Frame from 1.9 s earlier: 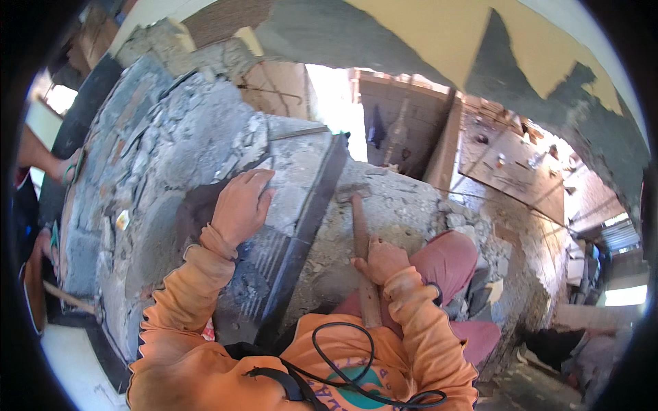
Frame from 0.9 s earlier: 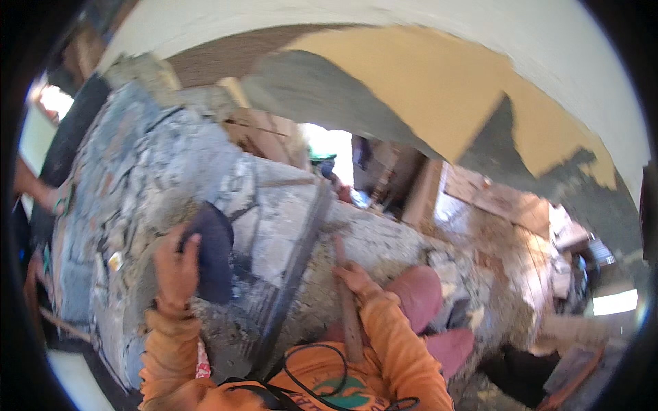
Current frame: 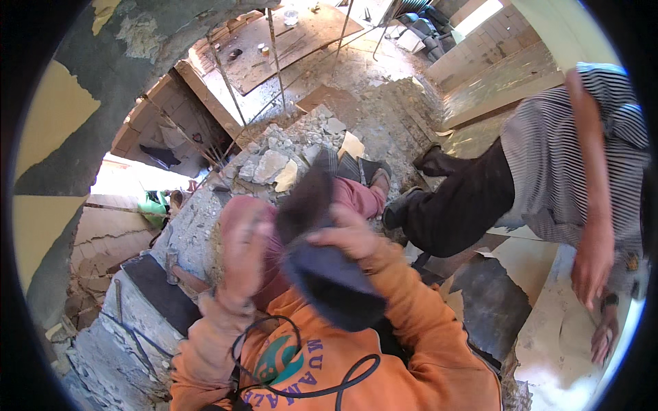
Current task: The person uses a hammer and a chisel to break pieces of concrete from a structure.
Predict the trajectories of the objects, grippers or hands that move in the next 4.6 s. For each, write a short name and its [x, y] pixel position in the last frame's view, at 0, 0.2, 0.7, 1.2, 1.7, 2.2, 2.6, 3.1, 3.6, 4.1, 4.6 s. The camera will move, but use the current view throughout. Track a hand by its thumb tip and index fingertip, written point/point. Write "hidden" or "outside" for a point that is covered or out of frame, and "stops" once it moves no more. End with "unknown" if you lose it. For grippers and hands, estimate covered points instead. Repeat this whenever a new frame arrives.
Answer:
dark cloth cap: [321, 252] [386, 245] [300, 228] [359, 189] [371, 268] [386, 312] [380, 302] [378, 301] [387, 306] [380, 299] hidden
left hand: [269, 229]/[263, 203] [338, 254]/[352, 236] [262, 225]/[274, 201] [360, 322]/[362, 317] [381, 336]/[379, 322] [360, 316]/[365, 312] [351, 271]/[355, 269] [372, 281]/[377, 280] [373, 287]/[378, 284] [376, 284]/[379, 283] [379, 282]/[383, 280]
right hand: [311, 240]/[299, 220] [375, 226]/[367, 211] [312, 228]/[312, 192] [360, 178]/[349, 160] [374, 258]/[356, 250] [384, 308]/[372, 290] [379, 306]/[365, 292] [374, 301]/[368, 285] [386, 305]/[380, 295] [372, 285]/[375, 270] [366, 279]/[369, 264]

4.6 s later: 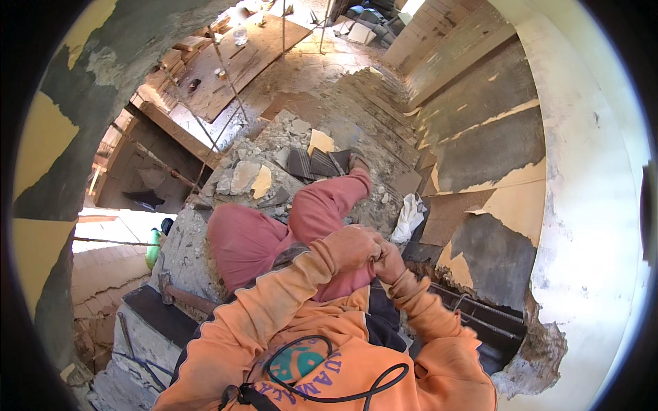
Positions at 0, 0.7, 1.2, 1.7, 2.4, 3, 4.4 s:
hammer with wooden handle: [187, 297] [187, 297] [187, 297] [187, 297] [216, 300] [146, 334] [167, 323]
steel rod chisel: [125, 334] [125, 334] [125, 334] [125, 334] [125, 334] [127, 325] [141, 332]
left hand: [371, 257]/[375, 255] [376, 259]/[376, 256] [377, 257]/[379, 252] [360, 255]/[356, 249] [146, 330]/[130, 328] [133, 317]/[124, 315] [147, 322]/[140, 320]
right hand: [359, 259]/[358, 244] [369, 254]/[367, 249] [358, 255]/[359, 237] [401, 233]/[396, 217] [192, 291]/[199, 289] [136, 292]/[140, 289] [165, 281]/[165, 278]

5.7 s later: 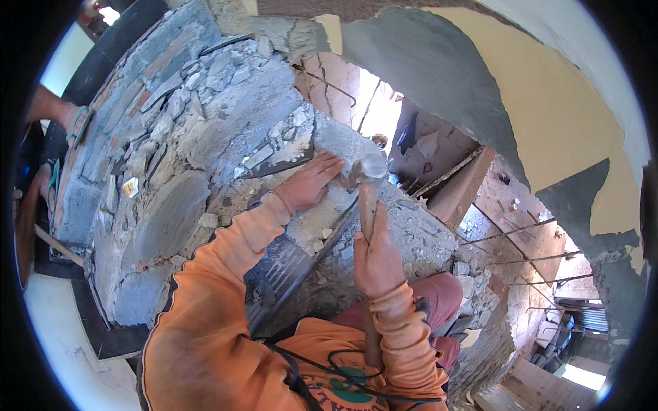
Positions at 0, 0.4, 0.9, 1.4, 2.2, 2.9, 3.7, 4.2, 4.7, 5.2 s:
hammer with wooden handle: [368, 247] [354, 250] [386, 277] [387, 243] [436, 315] [461, 332] [440, 312] [406, 232] [384, 198] [385, 202]
steel rod chisel: [337, 177] [331, 181] [349, 173] [355, 172] [354, 172] [359, 148] [364, 144] [366, 150] stops
left hand: [325, 184]/[343, 163] [327, 186]/[344, 170] [341, 173]/[349, 164] [356, 182]/[363, 169] [344, 178]/[351, 172] [359, 153]/[364, 146] [366, 152]/[369, 144] [361, 157]/[364, 143] [351, 170]/[355, 141] [354, 174]/[354, 146]
right hand: [358, 238]/[383, 207] [354, 239]/[373, 206] [387, 263]/[409, 231] [385, 227]/[411, 199] [439, 293]/[462, 267] [466, 315]/[487, 296] [446, 291]/[461, 271] [401, 218]/[423, 189] [387, 187]/[406, 155] [393, 197]/[409, 160]

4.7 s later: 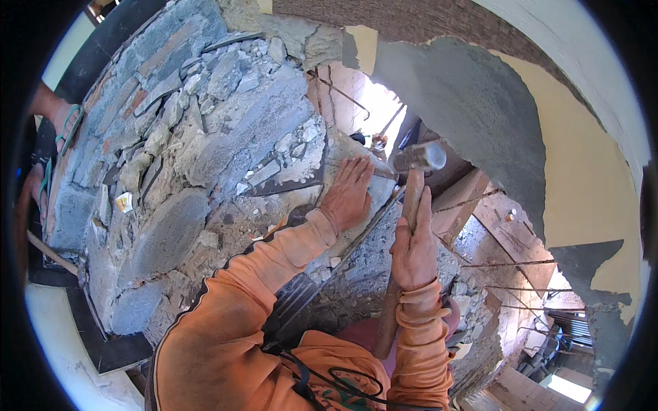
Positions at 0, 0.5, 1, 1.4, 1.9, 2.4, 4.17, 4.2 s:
hammer with wooden handle: [403, 241] [406, 249] [399, 233] [389, 239] [394, 236] [386, 221] [414, 342] [414, 338]
steel rod chisel: [376, 172] [377, 173] [375, 166] [372, 192] [376, 184] [373, 181] hidden hidden
left hand: [363, 192]/[369, 162] [365, 197]/[367, 167] [362, 187]/[367, 157] [367, 188]/[367, 157] [370, 190]/[365, 153] [370, 189]/[367, 152] [391, 145]/[385, 142] [390, 144]/[384, 142]
right hand: [403, 221]/[425, 189] [408, 233]/[428, 196] [400, 223]/[423, 186] [388, 230]/[405, 195] [393, 240]/[417, 206] [392, 227]/[407, 191] [417, 332]/[440, 308] [416, 332]/[439, 308]

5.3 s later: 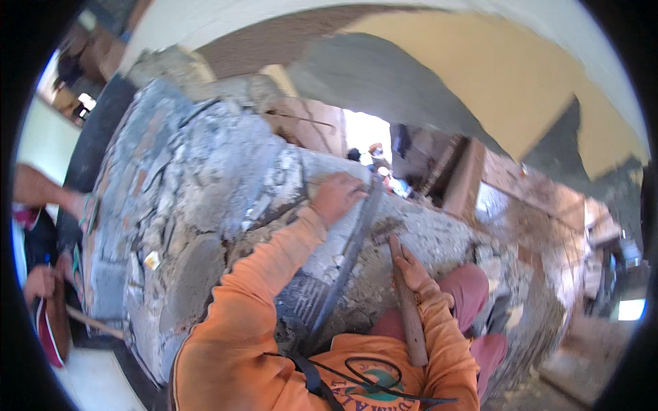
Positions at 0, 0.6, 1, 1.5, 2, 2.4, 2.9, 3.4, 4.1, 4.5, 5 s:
hammer with wooden handle: [404, 288] [401, 292] [401, 292] [401, 292] [401, 292] [401, 292] [420, 316] [420, 295] [413, 286] [418, 288] [411, 298]
steel rod chisel: [360, 191] [356, 189] [345, 190] [341, 192] [376, 172] [382, 263] [400, 262] [370, 242] [365, 217] [295, 207] [297, 268]
left hand: [364, 196]/[360, 185] [343, 208]/[340, 183] [296, 216]/[270, 192] [299, 223]/[273, 194] [299, 216]/[274, 191] [335, 265]/[331, 222] [383, 265]/[397, 248] [361, 245]/[365, 237] [359, 227]/[362, 213] [306, 208]/[308, 197] [306, 273]/[310, 258]
right hand: [397, 260]/[399, 248] [369, 195]/[368, 186] [347, 193]/[367, 196] [349, 200]/[370, 199] [391, 179]/[405, 174] [399, 283]/[411, 283] [408, 287]/[424, 279] [415, 307]/[417, 294] [409, 302]/[422, 267] [409, 302]/[423, 264] [404, 287]/[401, 276]

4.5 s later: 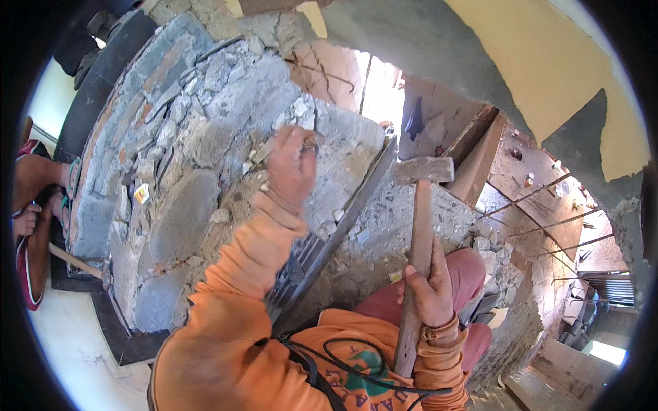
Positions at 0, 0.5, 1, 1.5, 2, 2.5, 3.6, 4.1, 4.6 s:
hammer with wooden handle: [419, 257] [407, 272] [400, 287] stops
steel rod chisel: [306, 146] [296, 211] [335, 239] [308, 224] [415, 253] [509, 334] [472, 252] [354, 156] [343, 161]
triangular dark tile shard: [284, 179] [284, 179] [284, 179] [284, 175] [331, 175] [489, 265] hidden hidden hidden
left hand: [317, 149]/[322, 138] [305, 219]/[312, 203] [360, 267]/[363, 261] [293, 225]/[283, 187] [293, 194]/[311, 178] [500, 259]/[497, 252] [442, 242]/[447, 243] [433, 245]/[440, 244] [432, 246]/[439, 246]
right hand: [408, 270]/[428, 234] [401, 258]/[399, 247] [361, 261]/[369, 249] [327, 240]/[329, 246] [425, 292]/[427, 290] [491, 335]/[484, 338] [475, 277]/[473, 274] [381, 168]/[376, 160] [364, 172]/[360, 166]

